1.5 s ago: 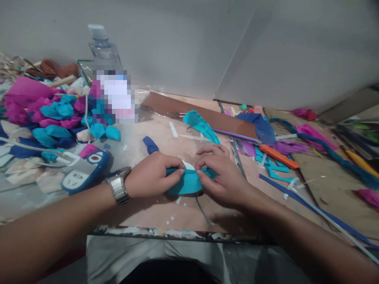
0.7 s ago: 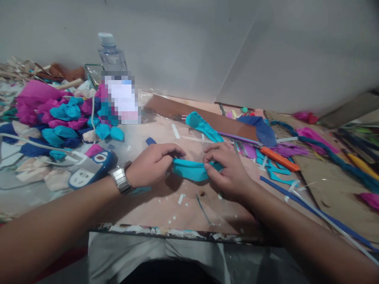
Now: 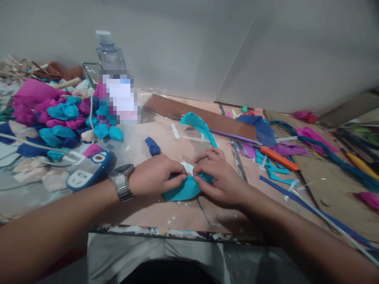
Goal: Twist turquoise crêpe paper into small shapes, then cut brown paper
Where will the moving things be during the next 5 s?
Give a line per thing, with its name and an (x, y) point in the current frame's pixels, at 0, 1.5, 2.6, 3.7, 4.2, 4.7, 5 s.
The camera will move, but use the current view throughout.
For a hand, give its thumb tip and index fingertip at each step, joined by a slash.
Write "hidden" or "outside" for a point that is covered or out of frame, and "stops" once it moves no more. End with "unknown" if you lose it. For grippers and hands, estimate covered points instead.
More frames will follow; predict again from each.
left hand: (185, 178)/(182, 183) (188, 188)/(178, 191) (190, 184)/(175, 191) (191, 180)/(176, 190) (192, 180)/(178, 190) (190, 180)/(180, 191) (185, 181)/(177, 186)

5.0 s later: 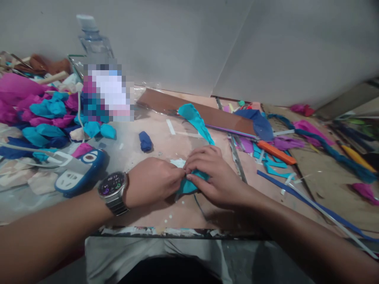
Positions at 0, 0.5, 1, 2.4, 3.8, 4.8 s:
left hand: (181, 179)/(173, 184) (185, 175)/(174, 182) (185, 174)/(183, 178) (187, 178)/(181, 185) (182, 165)/(175, 179) (192, 173)/(183, 184)
right hand: (190, 174)/(186, 176) (189, 173)/(188, 172) (189, 172)/(189, 173) (194, 175)/(192, 176) (196, 171)/(197, 175) (192, 173)/(188, 174)

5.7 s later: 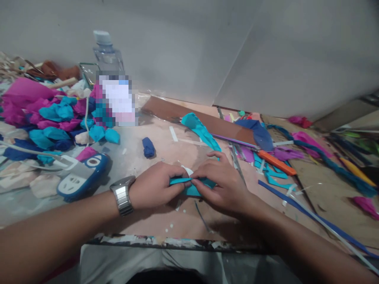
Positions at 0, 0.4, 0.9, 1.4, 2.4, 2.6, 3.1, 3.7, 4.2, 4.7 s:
left hand: (189, 183)/(187, 190) (185, 183)/(185, 195) (186, 184)/(186, 192) (194, 178)/(186, 190) (192, 181)/(183, 189) (191, 181)/(184, 187) (186, 180)/(178, 187) (188, 180)/(187, 186) (191, 185)/(186, 191) (190, 186)/(183, 191)

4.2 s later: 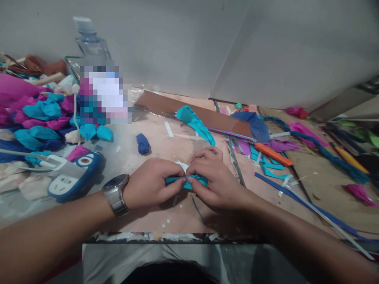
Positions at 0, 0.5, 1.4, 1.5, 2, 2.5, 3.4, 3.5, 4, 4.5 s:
left hand: (186, 181)/(181, 187) (185, 181)/(179, 186) (183, 176)/(183, 180) (184, 177)/(183, 180) (185, 174)/(179, 182) (187, 175)/(183, 185) (185, 172)/(184, 185) (184, 172)/(183, 186) (188, 168)/(179, 182) (187, 174)/(181, 183)
right hand: (191, 178)/(189, 181) (190, 179)/(189, 182) (190, 174)/(190, 176) (191, 173)/(190, 176) (191, 171)/(190, 171) (190, 173)/(184, 172) stops

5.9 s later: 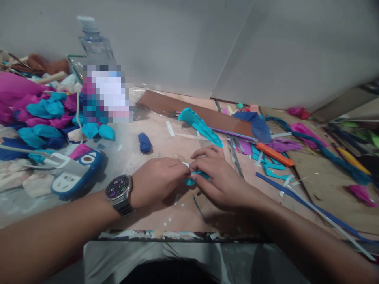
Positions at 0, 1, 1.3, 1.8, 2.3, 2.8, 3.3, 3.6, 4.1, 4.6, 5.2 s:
turquoise crêpe paper strip: (193, 177) (191, 178) (193, 179) (193, 177) (195, 175) (193, 178) (194, 174) (195, 177) (196, 176) (197, 175) (201, 174)
left hand: (186, 174)/(184, 179) (186, 181)/(183, 181) (191, 179)/(183, 185) (190, 176)/(182, 185) (191, 175)/(181, 187) (192, 173)/(183, 186) (188, 173)/(184, 180) (185, 174)/(180, 180) (188, 175)/(184, 179) (186, 173)/(185, 177) (186, 173)/(184, 181)

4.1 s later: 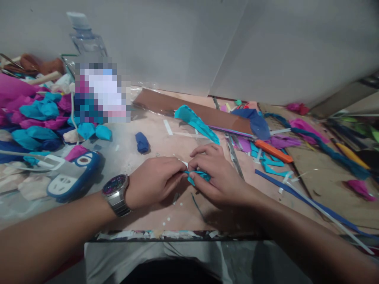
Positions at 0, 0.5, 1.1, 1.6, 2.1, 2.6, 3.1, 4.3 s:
turquoise crêpe paper strip: (194, 175) (195, 174) (199, 173) (199, 175) (199, 173) (197, 170) (204, 131) (201, 173)
left hand: (185, 174)/(182, 178) (183, 173)/(183, 176) (184, 172)/(182, 180) (188, 171)/(184, 178) (184, 171)/(184, 176) (185, 166)/(182, 178) (188, 174)/(182, 181) (188, 173)/(184, 181)
right hand: (193, 173)/(192, 177) (190, 173)/(190, 173) (190, 173)/(189, 172) (191, 172)/(189, 174) (190, 170)/(189, 171) (191, 170)/(189, 170) (192, 172)/(188, 173) (189, 177)/(190, 173)

